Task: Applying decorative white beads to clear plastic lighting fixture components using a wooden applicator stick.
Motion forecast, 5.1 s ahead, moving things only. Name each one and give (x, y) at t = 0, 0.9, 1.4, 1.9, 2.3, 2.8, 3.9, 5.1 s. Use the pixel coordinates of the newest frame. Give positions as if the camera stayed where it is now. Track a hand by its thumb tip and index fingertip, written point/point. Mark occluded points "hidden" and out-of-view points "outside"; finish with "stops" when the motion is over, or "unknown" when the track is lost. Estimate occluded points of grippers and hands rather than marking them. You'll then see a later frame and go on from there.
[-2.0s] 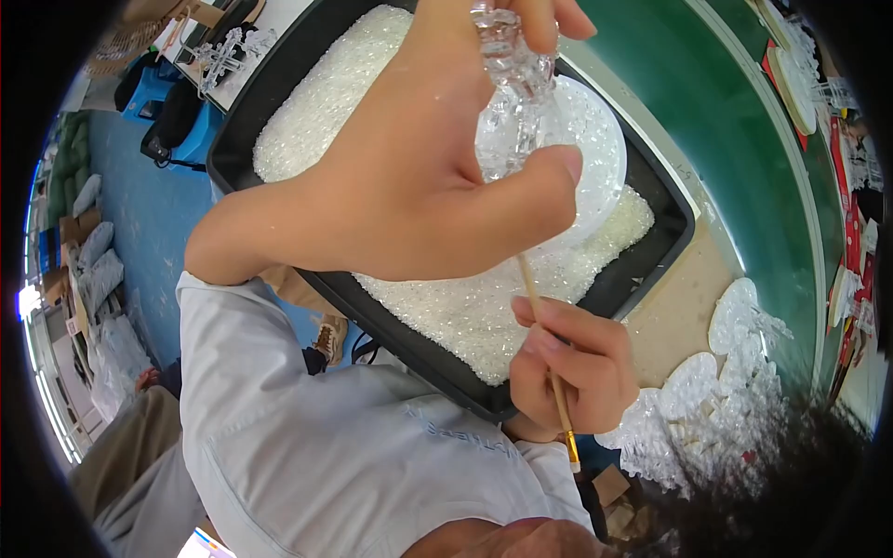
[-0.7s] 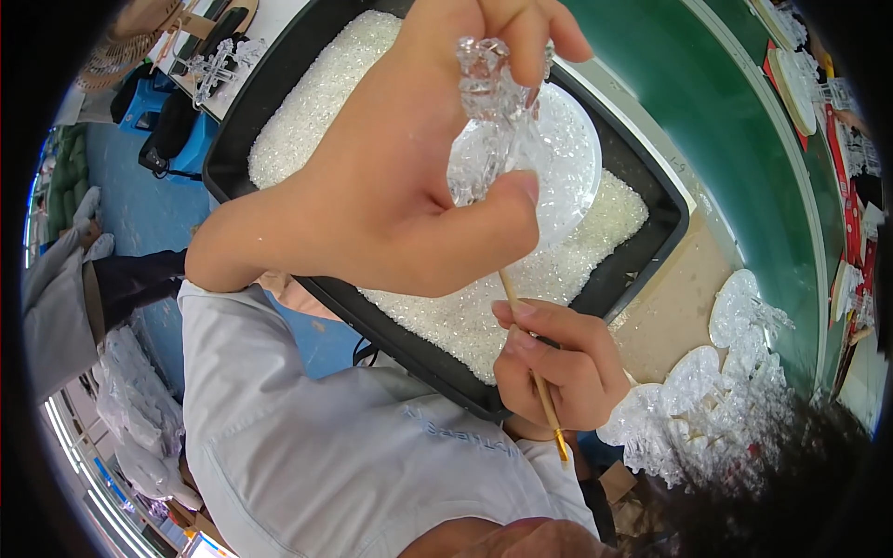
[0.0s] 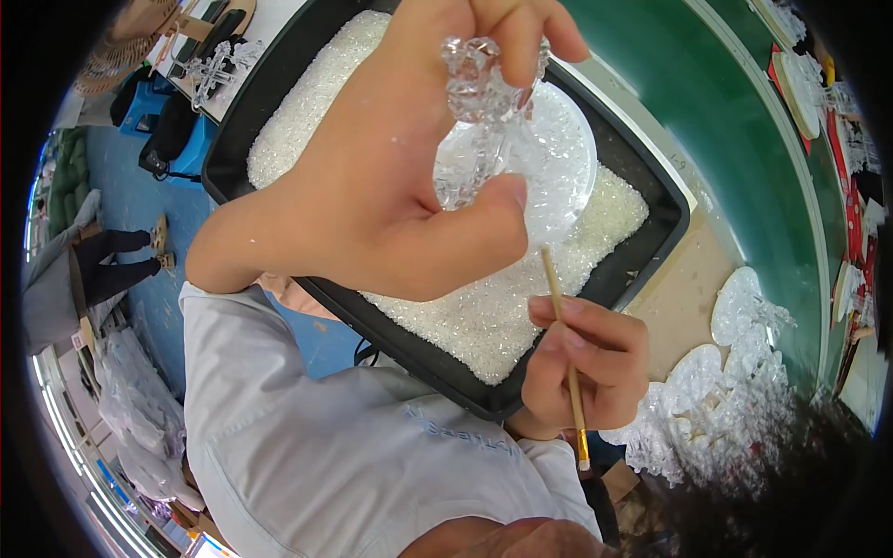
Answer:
wooden-handled brush: (568, 359) (553, 366) (552, 357) (548, 358) (540, 361) (537, 362) (566, 369) (593, 365)
clear cross ornament on white base: (507, 146) (493, 149) (483, 149) (479, 170) (477, 174) (479, 178) (485, 192) (500, 184)
left hand: (523, 197)/(558, 112) (518, 218)/(557, 145) (489, 215)/(521, 137) (483, 225)/(519, 154) (485, 211)/(525, 146) (448, 240)/(480, 173) (428, 228)/(460, 221) (468, 305)/(429, 309)
right hand: (548, 320)/(560, 335) (540, 331)/(557, 339) (538, 323)/(546, 336) (531, 320)/(545, 333) (529, 320)/(543, 337) (518, 328)/(533, 338) (547, 333)/(566, 343) (571, 325)/(579, 333)

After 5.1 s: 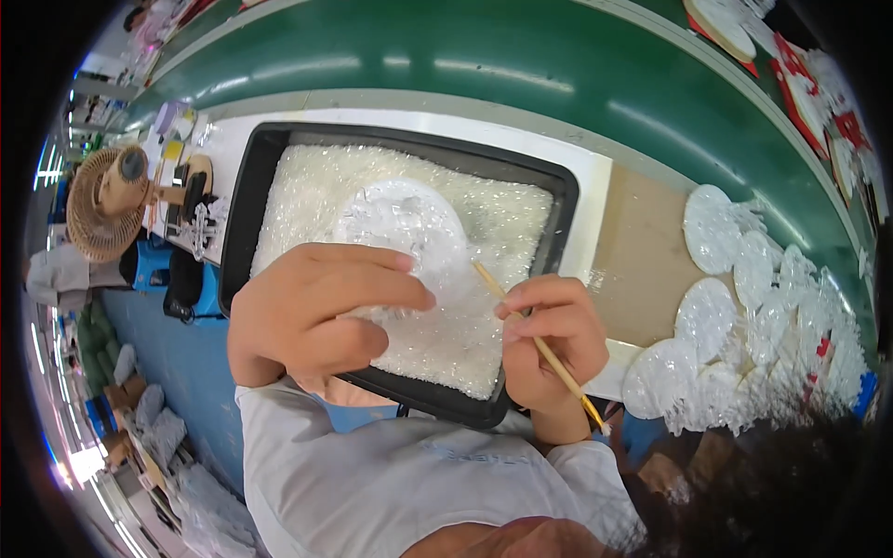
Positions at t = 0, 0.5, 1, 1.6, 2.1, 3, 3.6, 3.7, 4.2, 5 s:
wooden-handled brush: (540, 346) (573, 352) (571, 300) (552, 325) (557, 323) (501, 358) (477, 363) (478, 363) (491, 354) (474, 364)
clear cross ornament on white base: (400, 240) (426, 215) (437, 42) (527, 80) stops
clear cross ornament on white base: (208, 223) (208, 223) (208, 223) (210, 213) (180, 163) (317, 235) (324, 227) (329, 225) stops
left hand: (388, 333)/(358, 343) (422, 122)/(451, 79) (458, 26)/outside (212, 210)/(209, 201) (157, 131)/(152, 120) (267, 130)/(279, 128) (278, 149)/(279, 143) (284, 154)/(285, 145) (287, 148)/(291, 138) (288, 151)/(290, 139)
right hand: (506, 320)/(510, 324) (539, 309)/(545, 311) (540, 272)/(551, 273) (518, 295)/(527, 301) (526, 295)/(536, 300) (474, 352)/(498, 348) (451, 355)/(474, 350) (448, 352)/(468, 351) (470, 330)/(477, 340) (462, 336)/(467, 344)

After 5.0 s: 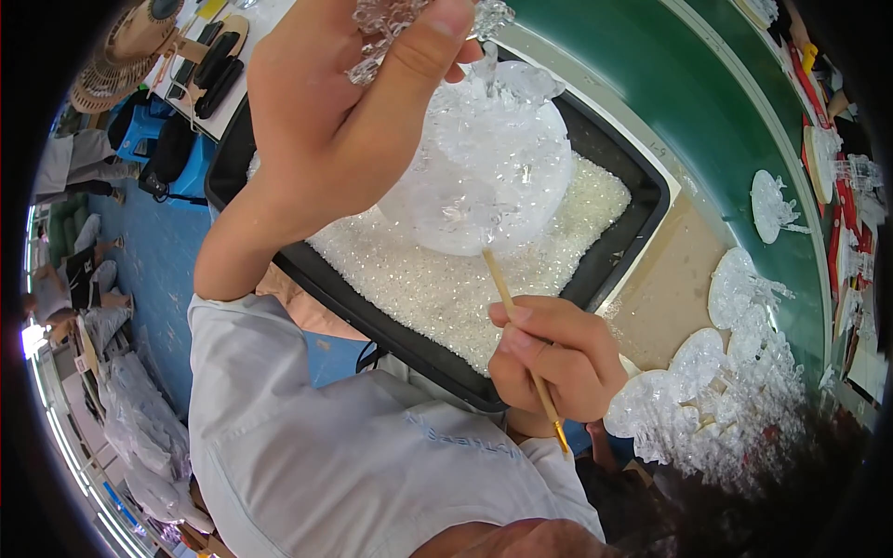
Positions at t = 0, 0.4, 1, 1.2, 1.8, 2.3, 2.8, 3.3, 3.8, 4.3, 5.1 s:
wooden-handled brush: (529, 356) (538, 355) (532, 357) (555, 349) (563, 347) (546, 362) (548, 356) (537, 363) (547, 358) (551, 352) (523, 370)
clear cross ornament on white base: (466, 135) (466, 134) (468, 136) (465, 135) (467, 143) (455, 158) (450, 165) stops
left hand: (447, 11)/(445, 0) (437, 8)/(437, 1) (437, 7)/(436, 2) (447, 8)/(437, 10) (408, 39)/(426, 8) (401, 59)/(425, 25) (402, 70)/(425, 38) (399, 71)/(423, 41) stops
right hand: (522, 319)/(529, 332) (529, 321)/(541, 333) (523, 323)/(535, 334) (538, 313)/(551, 327) (549, 309)/(559, 326) (533, 328)/(546, 337) (518, 332)/(537, 339) (528, 324)/(538, 342) (529, 325)/(539, 339) (518, 327)/(535, 338) (491, 351)/(506, 351)

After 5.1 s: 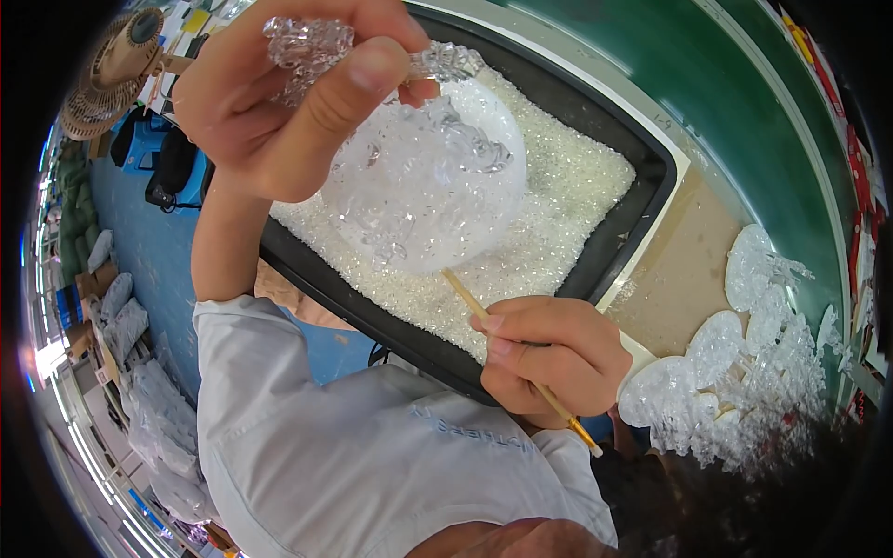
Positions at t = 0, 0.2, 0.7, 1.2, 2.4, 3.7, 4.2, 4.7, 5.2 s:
wooden-handled brush: (522, 363) (538, 360) (546, 348) (542, 352) (542, 355) (533, 357) (541, 349) (523, 358) (528, 357)
clear cross ornament on white base: (416, 153) (413, 148) (406, 173) (402, 180) (404, 183) (409, 182) (417, 174) stops
left hand: (351, 68)/(370, 31) (348, 60)/(367, 27) (361, 94)/(369, 73) (362, 107)/(365, 85) (367, 132)/(353, 101) (368, 122)/(366, 95) (352, 104)/(379, 71) stops
right hand: (489, 343)/(502, 344) (504, 334)/(518, 338) (515, 320)/(531, 332) (513, 325)/(531, 332) (507, 328)/(526, 335) (505, 329)/(522, 337) (518, 317)/(527, 333) (506, 325)/(519, 338) (494, 333)/(507, 339)

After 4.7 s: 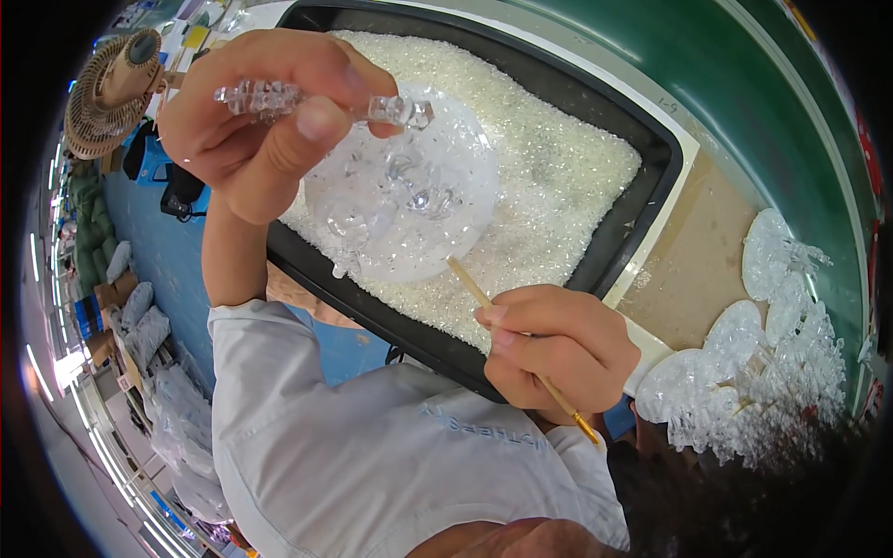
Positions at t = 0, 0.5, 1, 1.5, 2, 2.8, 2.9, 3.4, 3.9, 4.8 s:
wooden-handled brush: (526, 354) (532, 353) (542, 346) (532, 355) (556, 349) (540, 349) (543, 347) (544, 354) (590, 355) (589, 327)
clear cross ornament on white base: (395, 170) (398, 169) (397, 169) (398, 171) (398, 168) (378, 211) (376, 225) (370, 234) (417, 237) (433, 132)
left hand: (323, 108)/(350, 77) (325, 106)/(353, 71) (326, 111)/(350, 75) (330, 113)/(356, 79) (346, 111)/(363, 79) (307, 264)/(342, 183) (312, 279)/(346, 197) (299, 294)/(344, 212) (290, 347)/(392, 226) (451, 126)/(459, 100)
right hand: (509, 321)/(520, 334) (498, 329)/(509, 335) (510, 318)/(521, 330) (504, 325)/(512, 335) (529, 311)/(538, 324) (513, 318)/(521, 329) (517, 312)/(524, 326) (519, 320)/(531, 330) (554, 248)/(579, 161) (651, 360)/(622, 287)

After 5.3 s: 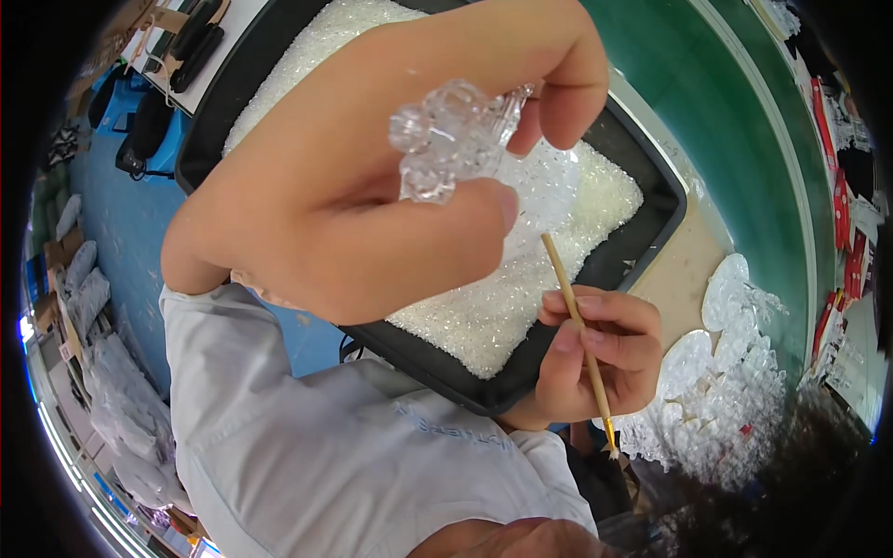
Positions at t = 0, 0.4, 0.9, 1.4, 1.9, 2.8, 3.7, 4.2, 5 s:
wooden-handled brush: (585, 345) (572, 351) (558, 363) (545, 365) (552, 360) (538, 361) (577, 359) (558, 370) (560, 365)
clear cross ornament on white base: (488, 160) (487, 166) (493, 166) (494, 169) (496, 152) (498, 150) (503, 161) (511, 154) (499, 155)
left hand: (489, 202)/(516, 136) (480, 205)/(513, 123) (499, 227)/(515, 131) (528, 195)/(558, 140) (497, 176)/(515, 108) (506, 152)/(504, 72) (535, 136)/(465, 41) (511, 176)/(455, 54) (500, 223)/(464, 97)
right hand: (561, 318)/(587, 335) (544, 323)/(568, 340) (524, 339)/(549, 347) (529, 341)/(553, 348) (539, 334)/(560, 348) (521, 334)/(538, 349) (558, 344)/(574, 345) (534, 351)/(556, 354) (541, 346)/(567, 348)

